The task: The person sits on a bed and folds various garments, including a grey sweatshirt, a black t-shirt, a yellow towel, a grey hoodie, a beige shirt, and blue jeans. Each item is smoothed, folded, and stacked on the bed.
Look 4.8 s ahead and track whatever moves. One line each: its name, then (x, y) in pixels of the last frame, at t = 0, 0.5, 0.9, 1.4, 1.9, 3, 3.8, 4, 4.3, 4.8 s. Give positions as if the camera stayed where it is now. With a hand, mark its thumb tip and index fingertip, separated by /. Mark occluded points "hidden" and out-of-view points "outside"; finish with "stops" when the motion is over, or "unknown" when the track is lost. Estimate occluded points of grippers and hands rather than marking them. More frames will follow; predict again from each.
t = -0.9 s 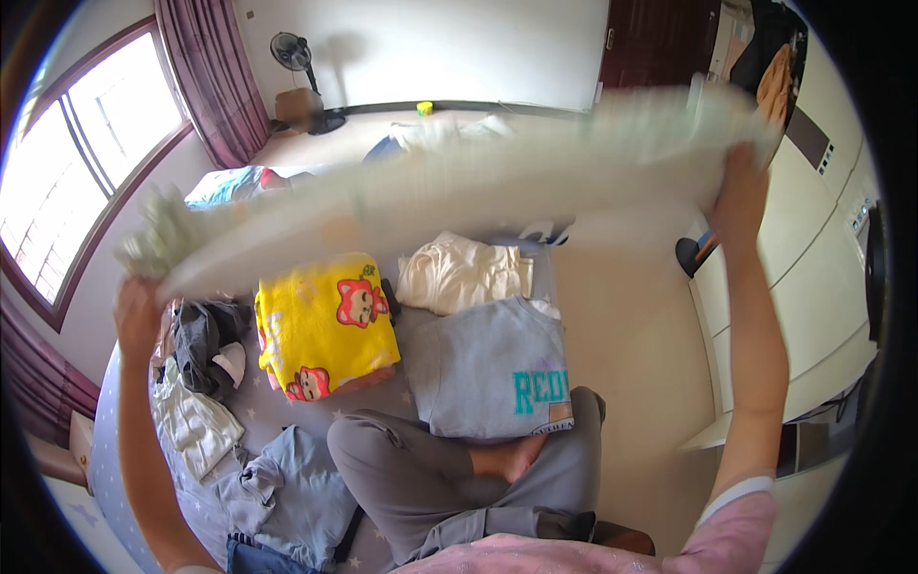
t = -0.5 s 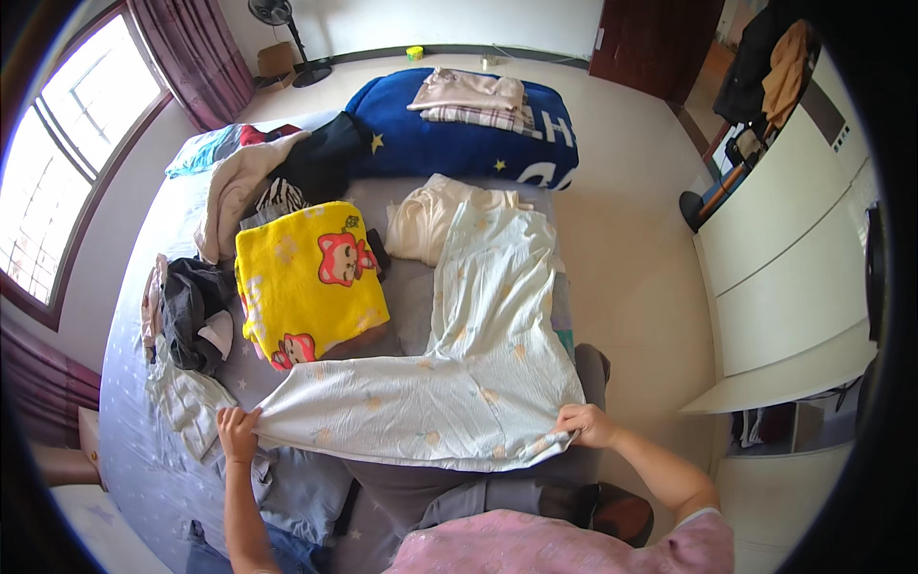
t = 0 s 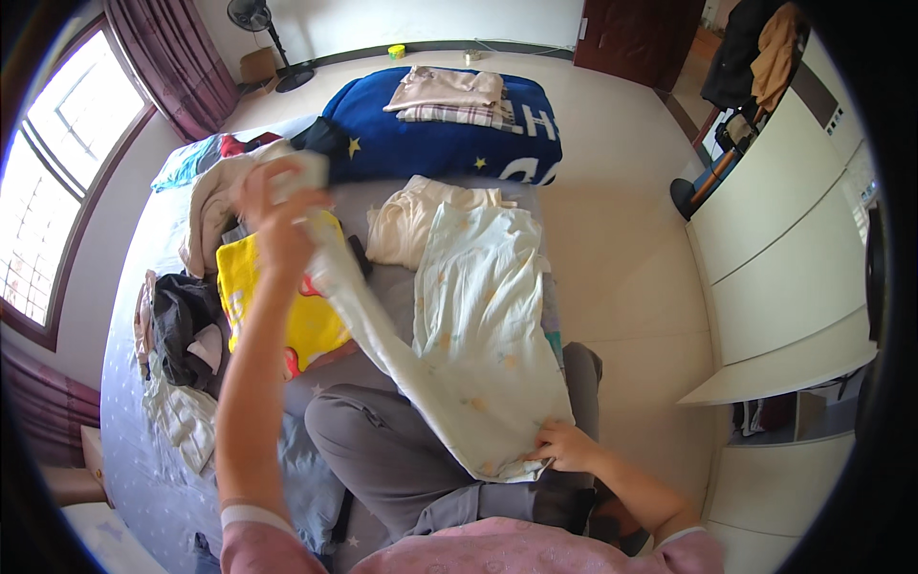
pale green patterned pajama pants: (466, 352) (487, 334) (483, 328) (479, 278) (480, 345) (468, 321) (474, 314) (480, 315) (481, 316) (465, 224)
left hand: (308, 215)/(321, 201) (480, 229)/(482, 195) (442, 414)/(465, 390) (424, 320)/(413, 295) (422, 428)/(440, 417) (379, 281)/(419, 288) (454, 344)/(441, 311) (471, 356)/(452, 322) (442, 390)/(448, 350) (391, 223)/(407, 205)
right hand: (543, 461)/(525, 460) (539, 465)/(525, 464) (543, 435)/(531, 420) (524, 306)/(524, 299) (541, 422)/(541, 407) (537, 292)/(530, 294) (493, 326)/(493, 289) (478, 336)/(484, 303) (516, 382)/(498, 338) (521, 208)/(496, 180)

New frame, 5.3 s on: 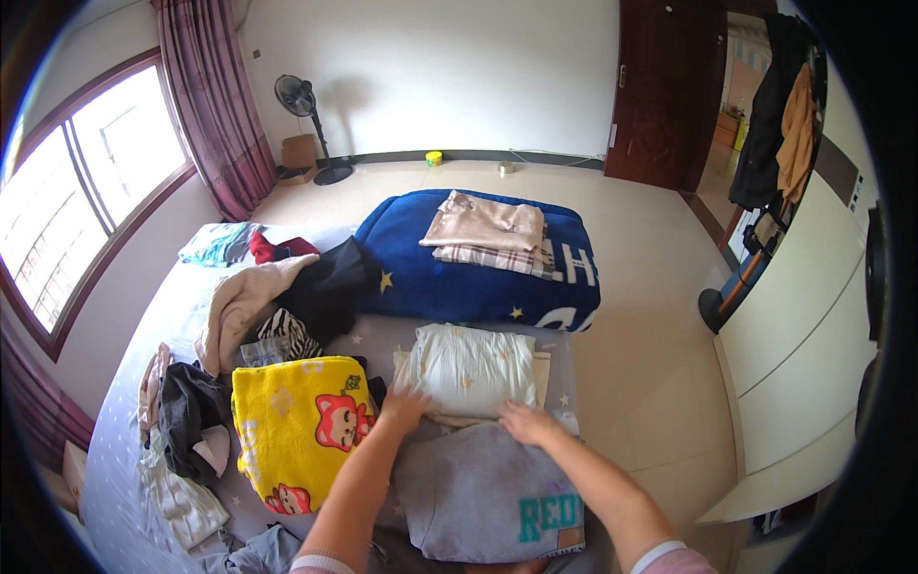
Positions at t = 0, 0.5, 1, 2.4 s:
pale green crumpled top: (184, 502) (184, 502) (184, 502) (105, 473)
left hand: (412, 414)/(428, 398) (384, 414)/(395, 388) (244, 522)/(222, 509) (79, 485)/(82, 471)
right hand: (502, 422)/(499, 408) (462, 414)/(450, 399) unknown

